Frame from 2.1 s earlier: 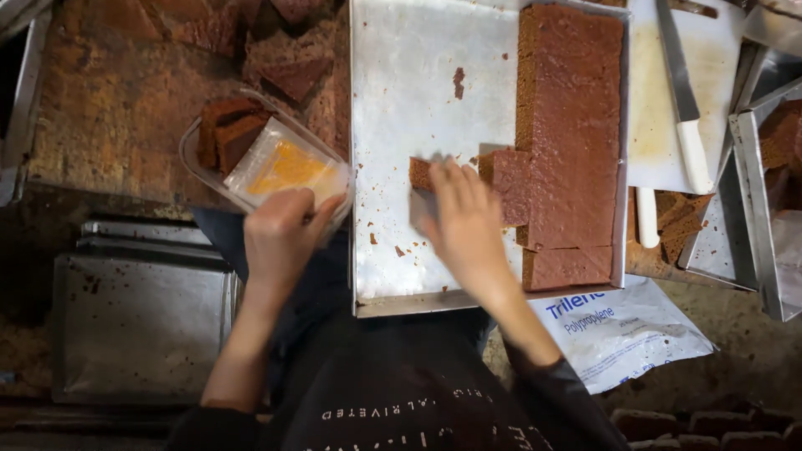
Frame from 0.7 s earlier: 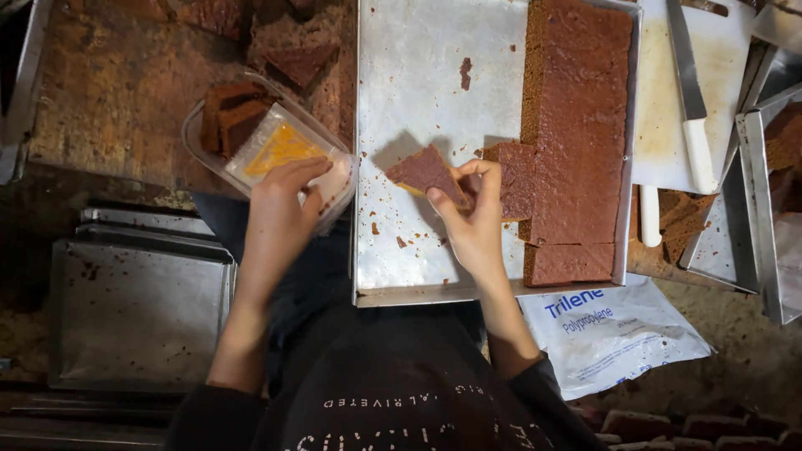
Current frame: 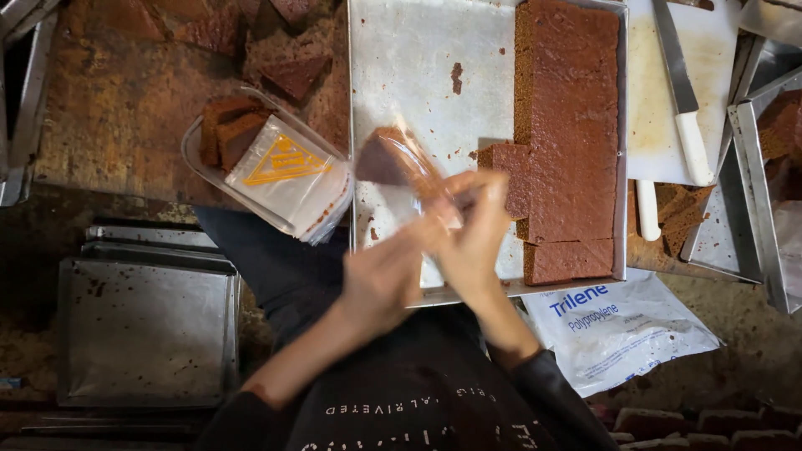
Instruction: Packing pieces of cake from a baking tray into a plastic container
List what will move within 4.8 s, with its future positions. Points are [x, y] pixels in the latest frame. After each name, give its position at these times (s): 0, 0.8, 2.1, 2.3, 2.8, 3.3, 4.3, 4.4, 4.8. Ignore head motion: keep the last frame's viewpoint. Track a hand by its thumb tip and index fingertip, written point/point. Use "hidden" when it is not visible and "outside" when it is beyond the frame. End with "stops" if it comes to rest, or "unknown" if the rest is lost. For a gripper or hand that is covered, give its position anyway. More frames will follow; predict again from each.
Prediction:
triangular cake piece: [501, 158] [495, 160] [443, 187] [439, 184] [389, 191] [368, 218] hidden hidden hidden
triangular cake piece: [518, 197] [518, 197] [518, 197] [518, 197] [518, 197] [518, 197] [518, 197] [518, 197] [470, 185]
clear printed plastic bag: [288, 169] [286, 165] [282, 167] [291, 161] [284, 162] [326, 144] hidden hidden hidden
left hand: [416, 234]/[442, 224] [343, 193]/[311, 208] [329, 194]/[301, 210] [306, 202]/[299, 195] [295, 198]/[310, 180] [360, 192]/[370, 166] [338, 199]/[320, 209] stops
right hand: [418, 198]/[442, 184] [474, 181]/[493, 156] [443, 207]/[470, 173] [441, 205]/[464, 181] [407, 221]/[417, 187] [372, 230]/[359, 211] [461, 160]/[505, 104] [454, 185]/[488, 138] [463, 192]/[476, 175]

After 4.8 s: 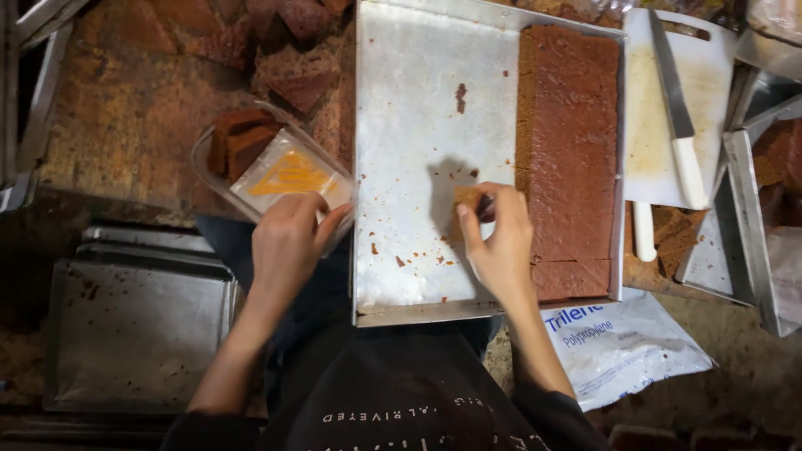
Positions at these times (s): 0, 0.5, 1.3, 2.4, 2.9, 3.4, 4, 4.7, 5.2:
triangular cake piece: [472, 200] [490, 224] [342, 213] [418, 213] [425, 207] hidden hidden hidden hidden
triangular cake piece: hidden hidden hidden hidden hidden hidden hidden [419, 111] [399, 215]
clear printed plastic bag: [288, 178] [291, 178] [298, 147] [331, 154] [425, 210] hidden hidden hidden hidden
left hand: [346, 213]/[319, 219] [312, 219]/[305, 216] [325, 204]/[346, 158] [353, 208]/[381, 163] [452, 297]/[486, 282] [425, 287]/[425, 258] [418, 276]/[416, 266] [408, 275]/[410, 267] [338, 221]/[328, 209]
right hand: [465, 206]/[478, 190] [493, 224]/[516, 218] [377, 236]/[361, 217] [422, 230]/[415, 209] [447, 228]/[469, 203] unknown

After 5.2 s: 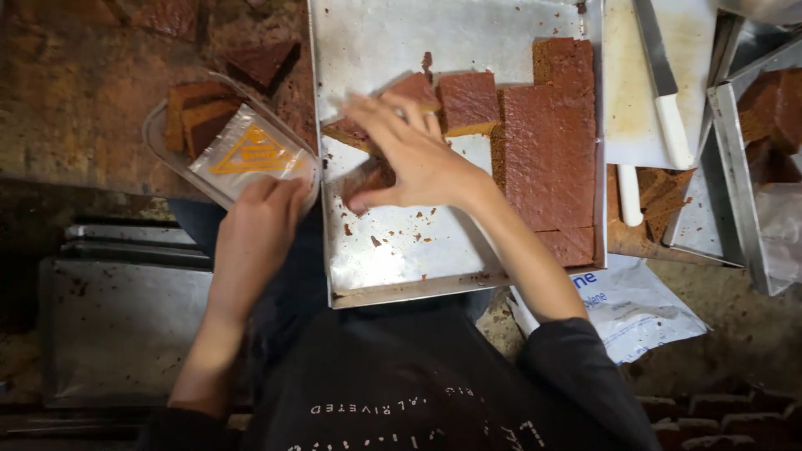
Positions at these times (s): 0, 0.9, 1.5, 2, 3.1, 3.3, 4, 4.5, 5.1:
triangular cake piece: [351, 130] [408, 154] [323, 185] [349, 206] hidden hidden hidden hidden hidden
triangular cake piece: [363, 185] [364, 184] hidden hidden [368, 193] [387, 183] [392, 166] [324, 187] hidden
clear printed plastic bag: [254, 155] [249, 147] [264, 133] [359, 216] hidden hidden hidden hidden hidden
clear printed plastic bag: hidden hidden hidden [231, 160] [248, 153] [247, 149] [246, 144] [248, 136] hidden
left hand: [304, 197]/[294, 185] [277, 181]/[261, 181] [295, 188]/[302, 146] [363, 246]/[379, 229] [288, 166]/[271, 204] [276, 198]/[260, 183] [268, 175]/[264, 168] [320, 196]/[334, 169] [305, 191]/[293, 197]
right hand: [346, 212]/[345, 109] [401, 177]/[400, 147] [314, 211]/[321, 182] [368, 198]/[345, 156] [366, 217]/[384, 190] [380, 198]/[407, 182] [401, 197]/[423, 170] [343, 200]/[339, 183] [379, 151]/[379, 119]

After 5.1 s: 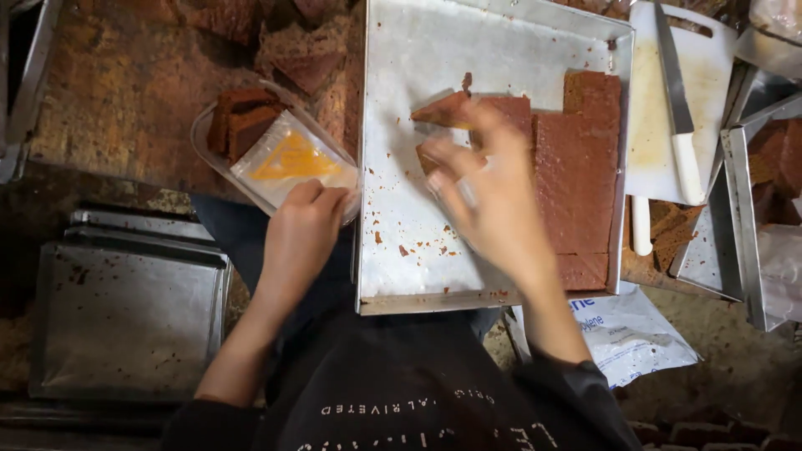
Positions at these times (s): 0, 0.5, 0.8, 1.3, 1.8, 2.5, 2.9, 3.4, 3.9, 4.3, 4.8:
triangular cake piece: [432, 157] [462, 155] [381, 184] [402, 202] hidden hidden hidden hidden hidden hidden hidden
triangular cake piece: [442, 110] [442, 110] [442, 110] [442, 110] [439, 115] [356, 205] [466, 158] hidden hidden hidden hidden
triangular cake piece: [516, 110] [516, 110] [516, 110] [516, 110] [516, 110] [516, 110] [516, 110] [520, 118] [509, 168] [390, 202] hidden
triangular cake piece: [507, 132] [507, 132] [507, 132] [507, 132] [507, 132] [507, 132] [498, 131] [492, 131] [438, 171] stops
clear printed plastic bag: [291, 160] [298, 154] [298, 144] [401, 208] hidden hidden hidden hidden hidden hidden hidden
clear printed plastic bag: hidden hidden hidden [297, 164] [305, 167] [306, 147] [447, 163] hidden hidden hidden hidden
clear printed plastic bag: hidden hidden hidden hidden hidden hidden [299, 169] [295, 164] [298, 158] [351, 113] hidden
left hand: [349, 200]/[336, 205] [312, 191]/[308, 186] [335, 197]/[349, 155] [415, 262]/[447, 240] [352, 198]/[309, 223] [344, 200]/[360, 159] [412, 247]/[425, 228] [351, 189]/[316, 210] [329, 202]/[351, 176] [364, 182]/[391, 145] [383, 232]/[391, 211]
right hand: [439, 172]/[440, 141] [458, 172]/[487, 139] [383, 220]/[404, 186] [433, 208]/[421, 182] [453, 126]/[440, 84] [371, 226]/[365, 222] [457, 173]/[484, 170] [476, 168]/[497, 153] [523, 173]/[521, 147] [407, 235]/[394, 201] [542, 129]/[650, 79]

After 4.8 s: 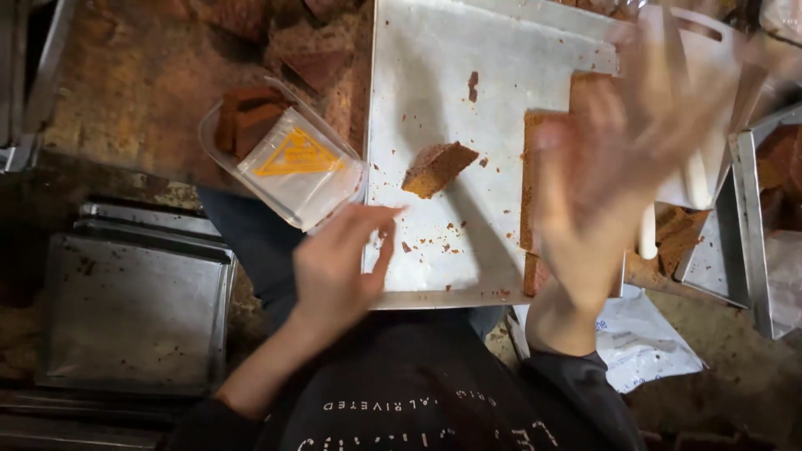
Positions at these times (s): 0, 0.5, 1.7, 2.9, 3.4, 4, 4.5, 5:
triangular cake piece: [439, 169] [440, 164] [374, 196] [424, 212] hidden hidden hidden hidden
angled cake slice: [600, 265] [600, 265] [600, 265] [600, 265] [600, 265] [537, 266] [430, 246] [430, 246]
clear printed plastic bag: [298, 163] [303, 161] [324, 117] [433, 213] hidden hidden hidden hidden
left hand: [390, 229]/[398, 209] [352, 183]/[330, 203] [355, 186]/[368, 142] [456, 292]/[490, 262] [430, 266]/[427, 232] [430, 263]/[421, 221] [398, 243]/[395, 222] [435, 289]/[431, 268]
right hand: [546, 127]/[651, 76] [451, 169]/[455, 155] [408, 225]/[388, 204] [462, 218]/[453, 196] [570, 206]/[628, 186] [584, 216]/[618, 240] [577, 117]/[607, 109] [575, 82]/[622, 76]

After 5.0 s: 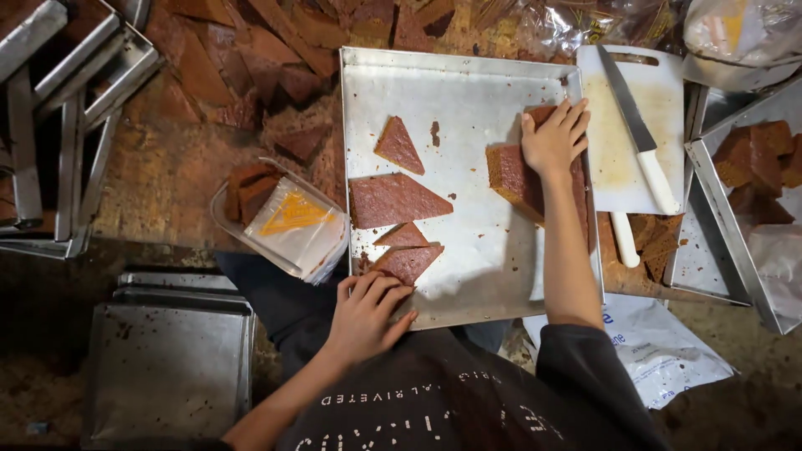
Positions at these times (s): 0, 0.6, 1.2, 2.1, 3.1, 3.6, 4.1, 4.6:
triangular cake piece: [539, 118] [512, 125] [433, 168] [449, 197] [371, 230] [377, 223] [466, 51] hidden
triangular cake piece: hidden hidden [494, 215] hidden [469, 212] [469, 212] [469, 212] [451, 199]
clear printed plastic bag: [296, 222] [296, 222] [296, 222] [293, 219] [290, 211] [325, 156] [461, 74] hidden
left hand: [415, 310]/[409, 291] [403, 306]/[397, 300] [406, 297]/[404, 291] [336, 239]/[307, 257] [331, 241]/[340, 202] [359, 223]/[373, 191] [348, 243]/[346, 224] [318, 229]/[303, 244]
right hand: [526, 113]/[568, 103] [494, 126]/[526, 116] [417, 174]/[440, 153] [433, 207]/[458, 178] [374, 257]/[395, 228] [386, 249]/[376, 227] [499, 170]/[515, 125] [425, 213]/[436, 193]

